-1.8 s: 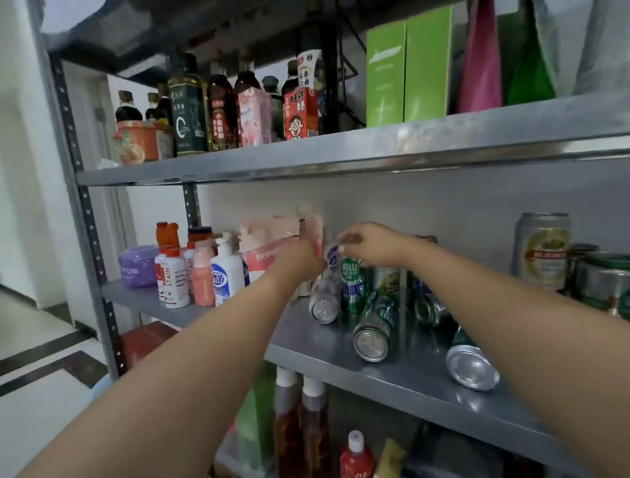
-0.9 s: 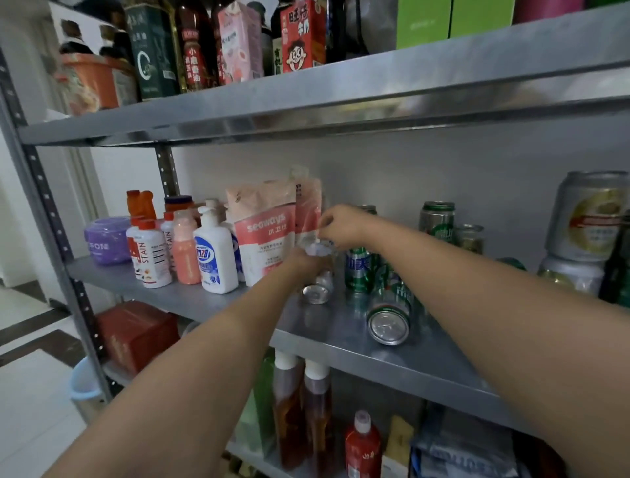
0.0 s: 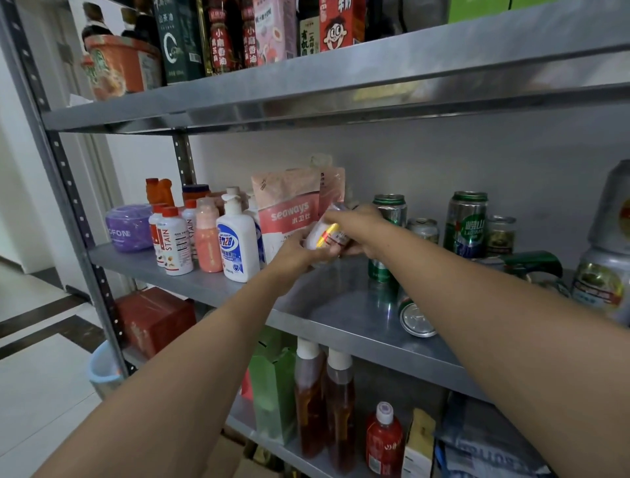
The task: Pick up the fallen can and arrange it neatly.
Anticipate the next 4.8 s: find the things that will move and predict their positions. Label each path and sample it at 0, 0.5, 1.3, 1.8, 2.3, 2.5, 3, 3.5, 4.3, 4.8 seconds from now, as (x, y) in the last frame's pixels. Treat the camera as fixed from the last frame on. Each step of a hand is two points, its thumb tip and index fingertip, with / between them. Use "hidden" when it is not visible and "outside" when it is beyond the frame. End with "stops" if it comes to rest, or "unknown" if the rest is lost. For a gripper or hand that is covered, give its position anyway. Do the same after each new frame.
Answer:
short silver beer can: (329, 233) (332, 239) (338, 259) (345, 260) stops
tall green beer can: (416, 311) (416, 311) (416, 311) (416, 311) (426, 307) (427, 306) (439, 287) (419, 253) (393, 260) (392, 238)
left hand: (338, 254)/(330, 234) (340, 232)/(326, 215) (355, 248)/(331, 227) (407, 240)/(392, 243) (442, 277)/(412, 286) (450, 282)/(416, 290) (454, 283)/(423, 277) (429, 275)/(406, 246) (411, 284)/(386, 254) (409, 210)/(369, 172)
right hand: (323, 224)/(332, 222) (335, 251)/(339, 235) (333, 268)/(338, 246) (420, 243)/(431, 236) (432, 275)/(441, 278) (431, 279)/(442, 286) (437, 255)/(453, 271) (396, 243)/(411, 227) (372, 250)/(397, 230) (397, 255)/(407, 261)

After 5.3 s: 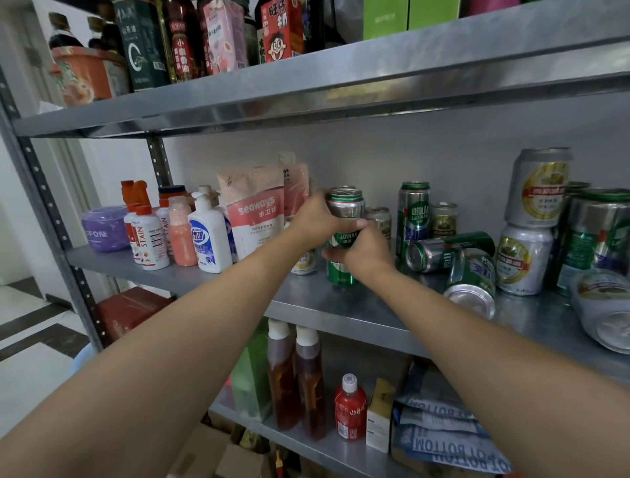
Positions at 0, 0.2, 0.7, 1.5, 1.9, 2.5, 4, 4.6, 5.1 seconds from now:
tall green beer can: (448, 251) (448, 251) (448, 251) (453, 249) (444, 248) (428, 215) (411, 236) (411, 219) (411, 219)
tall green beer can: (471, 282) (471, 282) (471, 282) (471, 282) (471, 282) (471, 282) (471, 282) (471, 282) (480, 294)
left hand: (367, 225)/(345, 196) (360, 230)/(344, 209) (366, 207)/(329, 183) (437, 274)/(414, 243) (438, 268)/(412, 241) (417, 233)/(405, 188) (429, 261)/(392, 238) (493, 259)/(461, 261) (500, 285)/(470, 281)
right hand: (322, 251)/(350, 227) (321, 254)/(349, 235) (334, 251)/(357, 223) (432, 242)/(431, 234) (434, 258)/(428, 247) (419, 247)/(416, 221) (404, 225)/(409, 213) (484, 251)/(501, 245) (480, 267)/(484, 275)

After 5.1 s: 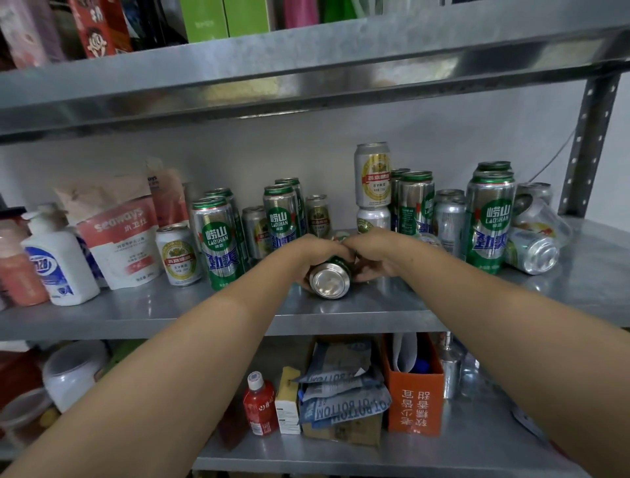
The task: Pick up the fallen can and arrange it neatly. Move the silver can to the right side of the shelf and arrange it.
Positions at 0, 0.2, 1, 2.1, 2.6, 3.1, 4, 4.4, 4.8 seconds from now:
tall green beer can: (333, 268) (327, 259) (271, 240) stops
short silver beer can: (373, 174) (373, 174) (373, 174) (373, 174) (372, 169) (366, 153) (332, 229) (329, 230) (344, 233)
left hand: (354, 257)/(335, 259) (344, 253)/(325, 252) (279, 269)/(260, 249) (363, 219)/(346, 210) (394, 172)/(359, 166) (381, 166)/(354, 159) (334, 234)/(325, 233) (327, 238)/(321, 239) (348, 250)/(331, 255)
right hand: (340, 246)/(344, 252) (322, 240)/(332, 248) (257, 261)/(274, 240) (345, 177)/(370, 163) (361, 146)/(394, 126) (349, 149)/(380, 124) (322, 227)/(338, 222) (322, 233)/(335, 229) (345, 231)/(356, 227)

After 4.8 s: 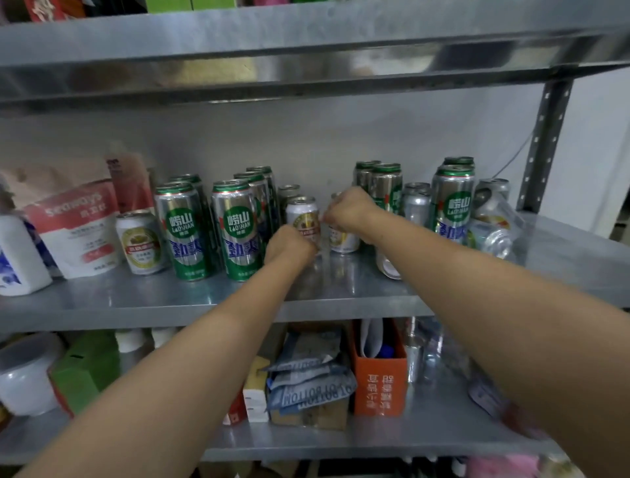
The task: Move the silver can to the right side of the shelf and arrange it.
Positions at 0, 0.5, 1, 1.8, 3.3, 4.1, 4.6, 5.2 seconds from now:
short silver beer can: (388, 264) (388, 264) (396, 252) (310, 242) stops
left hand: (319, 241)/(303, 245) (382, 248)/(367, 248) (388, 248)/(385, 252) (323, 257)/(296, 232) (322, 239)/(310, 209) (445, 207)/(433, 195) (513, 241)/(523, 236) (530, 182)/(534, 159)
right hand: (317, 221)/(327, 217) (390, 225)/(406, 228) (381, 239)/(399, 246) (303, 258)/(314, 233) (297, 257)/(308, 237) (484, 172)/(495, 163) (514, 215)/(519, 208) (504, 219)/(510, 209)

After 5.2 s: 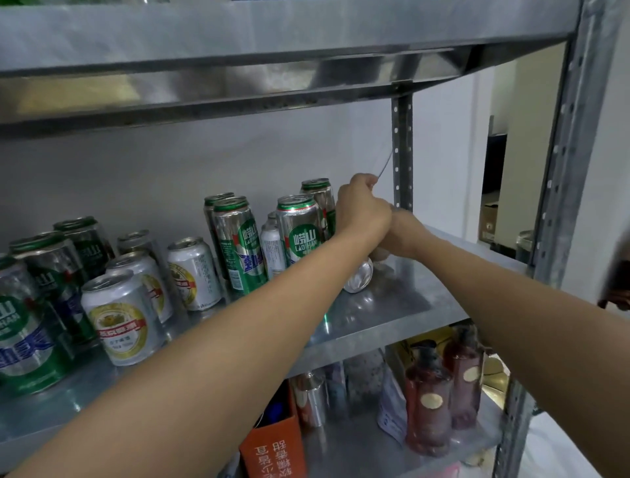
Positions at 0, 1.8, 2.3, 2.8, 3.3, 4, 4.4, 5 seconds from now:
short silver beer can: (356, 274) (358, 275) (351, 237) (362, 243) (363, 250) (355, 247) stops
tall green beer can: (301, 235) (301, 235) (301, 235) (301, 235) (301, 235) (310, 246) (198, 229) outside
left hand: (370, 203)/(371, 178) (343, 228)/(352, 222) (381, 266)/(372, 267) (386, 267)/(353, 256) (378, 267)/(352, 254) (297, 286)/(278, 268) (210, 285)/(183, 263) outside

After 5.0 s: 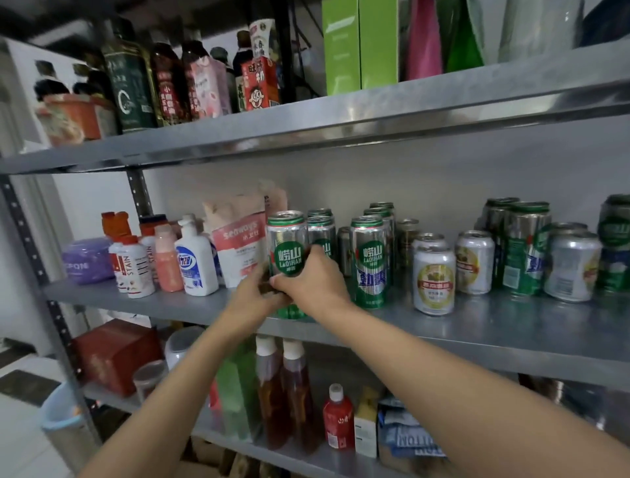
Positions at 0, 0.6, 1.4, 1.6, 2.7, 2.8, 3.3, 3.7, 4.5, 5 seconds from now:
short silver beer can: hidden hidden (240, 269) (241, 272) outside outside outside outside outside outside
tall green beer can: (288, 263) (280, 266) (274, 256) (271, 254) hidden hidden hidden hidden (334, 257) (334, 257)
short silver beer can: (572, 265) (572, 265) (572, 265) (572, 265) (572, 265) (572, 265) (572, 265) (572, 265) (575, 265) outside
left hand: (286, 299)/(289, 270) (275, 263)/(276, 253) (252, 272)/(239, 264) (254, 275)/(241, 267) outside outside outside outside (552, 269)/(526, 244) outside/(596, 259)
right hand: (271, 278)/(298, 260) (269, 276)/(292, 262) (265, 281)/(285, 268) (270, 278)/(284, 266) outside outside outside outside (552, 251)/(577, 242) (587, 257)/(624, 247)

